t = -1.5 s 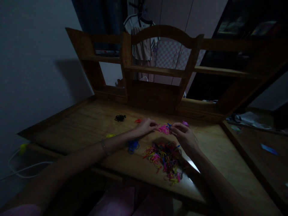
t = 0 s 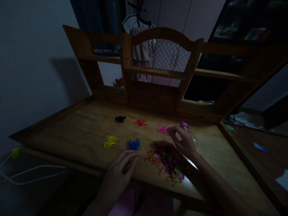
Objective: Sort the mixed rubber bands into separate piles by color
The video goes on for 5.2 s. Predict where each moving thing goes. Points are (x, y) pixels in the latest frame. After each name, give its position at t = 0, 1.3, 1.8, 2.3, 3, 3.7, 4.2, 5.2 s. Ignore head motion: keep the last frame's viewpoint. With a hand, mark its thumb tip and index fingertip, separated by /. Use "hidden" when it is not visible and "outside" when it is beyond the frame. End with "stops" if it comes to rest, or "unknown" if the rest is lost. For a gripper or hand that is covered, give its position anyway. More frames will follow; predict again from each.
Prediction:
small bunch of pink rubber bands: hidden (160, 153) (160, 140) (160, 138) (140, 135) (165, 129) hidden hidden
left hand: (136, 160)/(140, 157) (161, 152)/(160, 153) (161, 141)/(160, 138) (160, 137)/(158, 134) (136, 131)/(143, 127) unknown
right hand: (170, 132)/(167, 132) (174, 132)/(171, 132) (167, 138)/(165, 140) (163, 147)/(162, 139) (167, 136)/(166, 138) (180, 127)/(178, 131) (180, 127)/(178, 131) (178, 128)/(176, 131)

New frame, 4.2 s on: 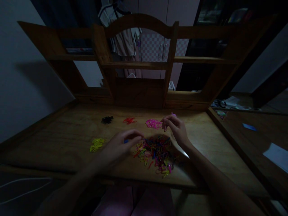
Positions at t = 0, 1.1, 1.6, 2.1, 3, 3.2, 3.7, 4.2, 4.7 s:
red rubber band: (150, 164) (149, 166) (129, 130) (139, 126) hidden hidden hidden hidden hidden
left hand: (142, 136)/(142, 134) (147, 169)/(152, 169) (132, 132)/(130, 128) (143, 132)/(144, 130) (148, 142)/(151, 141) (148, 141)/(153, 140) (148, 138)/(150, 140) (150, 138)/(153, 138) (150, 139)/(151, 140)
right hand: (165, 119)/(163, 123) (163, 120)/(161, 124) (163, 121)/(161, 124) (163, 121)/(161, 125) (173, 138)/(168, 138) (169, 138)/(166, 136) (164, 136)/(160, 134) (159, 138)/(156, 139) (159, 134)/(159, 133)

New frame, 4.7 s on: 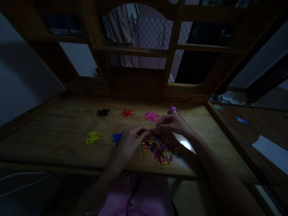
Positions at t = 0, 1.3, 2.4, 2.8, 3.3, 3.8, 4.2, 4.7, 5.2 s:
small bunch of blue rubber bands: hidden (149, 128) (154, 130) (154, 129) (148, 128) (142, 132) (139, 134) (142, 139) (151, 137)
left hand: (149, 132)/(150, 133) (147, 132)/(154, 131) (154, 134)/(153, 133) (155, 133)/(153, 132) (149, 130)/(149, 129) (142, 136)/(145, 130) (140, 128)/(146, 124) (145, 130)/(154, 128) (148, 128)/(155, 124)
right hand: (158, 127)/(158, 126) (159, 128)/(159, 126) (159, 128)/(160, 126) (159, 128)/(160, 126) (159, 129)/(160, 127) (159, 131)/(157, 129) (158, 131)/(156, 129) (158, 127)/(155, 126) (153, 132)/(151, 131)

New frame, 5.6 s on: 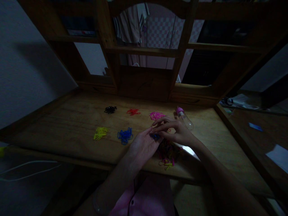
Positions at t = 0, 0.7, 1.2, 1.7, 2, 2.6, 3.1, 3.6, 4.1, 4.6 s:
small bunch of blue rubber bands: (155, 136) (116, 132) (120, 135) hidden hidden hidden hidden hidden hidden hidden
left hand: (155, 126)/(161, 120) (108, 125)/(119, 119) (116, 127)/(126, 126) (138, 145)/(142, 141) (137, 143)/(143, 141) (138, 141)/(140, 142) (145, 154)/(149, 155) (145, 157)/(152, 155) (146, 154)/(152, 156) (142, 154)/(148, 156)
right hand: (160, 133)/(154, 132) (167, 119)/(163, 124) (169, 116)/(166, 122) (171, 115)/(167, 121) (170, 116)/(166, 121) (169, 116)/(166, 123) (169, 117)/(166, 123) (168, 117)/(165, 123) (169, 117)/(165, 123) (158, 131)/(157, 132)

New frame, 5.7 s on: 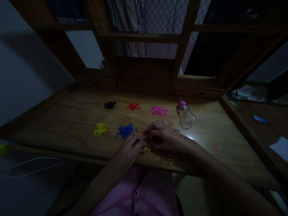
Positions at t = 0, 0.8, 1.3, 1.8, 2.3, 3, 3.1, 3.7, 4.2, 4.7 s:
small bunch of yellow rubber bands: (147, 149) (148, 149) (148, 150) (129, 144) (102, 128) (101, 130) hidden hidden hidden hidden
left hand: (141, 148)/(148, 147) (143, 152)/(152, 153) (142, 150)/(149, 152) (129, 143)/(128, 145) (104, 129)/(104, 129) (105, 126)/(106, 125) (119, 129)/(120, 126) (141, 143)/(145, 134) (144, 139)/(145, 130) (146, 141)/(148, 132)
right hand: (153, 145)/(152, 143) (155, 142)/(155, 140) (161, 128)/(161, 128) (161, 126)/(162, 126) (162, 123)/(162, 123) (159, 123)/(158, 123) (159, 123)/(158, 123) (167, 113)/(165, 113) stops

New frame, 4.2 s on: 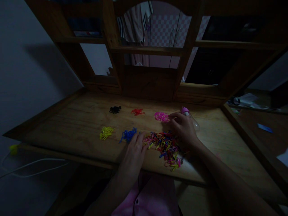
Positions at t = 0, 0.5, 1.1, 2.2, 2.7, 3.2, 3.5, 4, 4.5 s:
blue rubber band: hidden hidden hidden (191, 162) (191, 162) (191, 162) (191, 162) (191, 159) (136, 137)
left hand: (148, 144)/(149, 135) (150, 146)/(152, 137) (143, 148)/(148, 141) (136, 140)/(142, 134) (154, 133)/(152, 132) (151, 131)/(153, 131) (151, 129)/(151, 131) (127, 130)/(130, 131) (133, 119)/(135, 123)
right hand: (173, 119)/(169, 118) (171, 120)/(168, 119) (171, 121)/(167, 120) (184, 132)/(179, 122) unknown

